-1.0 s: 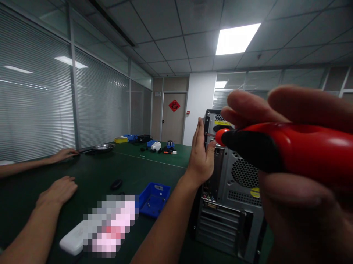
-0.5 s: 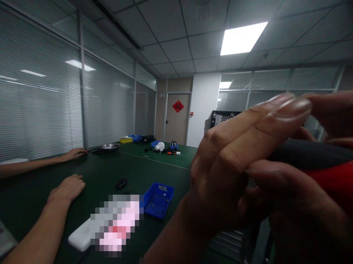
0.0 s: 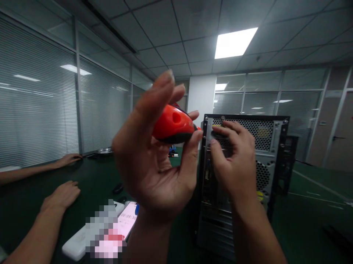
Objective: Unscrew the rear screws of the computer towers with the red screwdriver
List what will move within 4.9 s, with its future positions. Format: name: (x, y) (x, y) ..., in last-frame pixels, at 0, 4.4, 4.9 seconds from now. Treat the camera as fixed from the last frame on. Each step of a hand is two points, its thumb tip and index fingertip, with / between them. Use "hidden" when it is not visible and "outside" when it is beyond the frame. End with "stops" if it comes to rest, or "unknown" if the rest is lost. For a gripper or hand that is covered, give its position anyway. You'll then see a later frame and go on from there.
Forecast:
right hand: (213, 140)/(215, 126) (197, 149)/(203, 131) (200, 147)/(204, 132)

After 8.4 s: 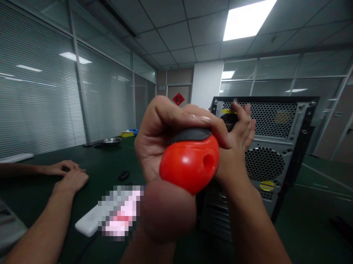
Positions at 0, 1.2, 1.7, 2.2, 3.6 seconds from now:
right hand: (202, 137)/(208, 119) (206, 135)/(211, 120) (203, 137)/(208, 118) (204, 135)/(209, 120) (204, 135)/(231, 106)

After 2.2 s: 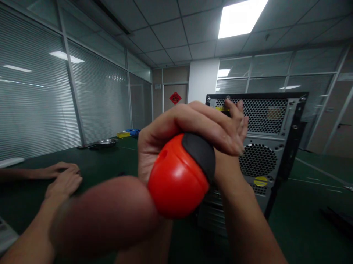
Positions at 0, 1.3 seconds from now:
right hand: (199, 133)/(204, 118) (199, 133)/(225, 103)

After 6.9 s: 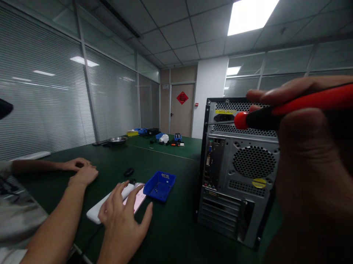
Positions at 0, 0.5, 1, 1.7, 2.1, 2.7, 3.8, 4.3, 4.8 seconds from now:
red and black screwdriver: hidden hidden (155, 146) (146, 128) hidden (143, 132) (147, 126) (151, 134) hidden

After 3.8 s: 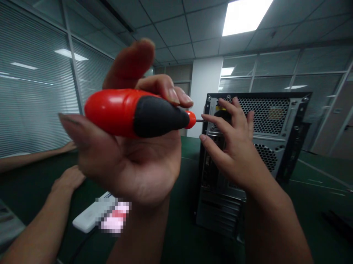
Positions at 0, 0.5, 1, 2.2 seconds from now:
right hand: (203, 137)/(202, 117) (204, 136)/(206, 111) (203, 137)/(205, 113) (203, 137)/(204, 114)

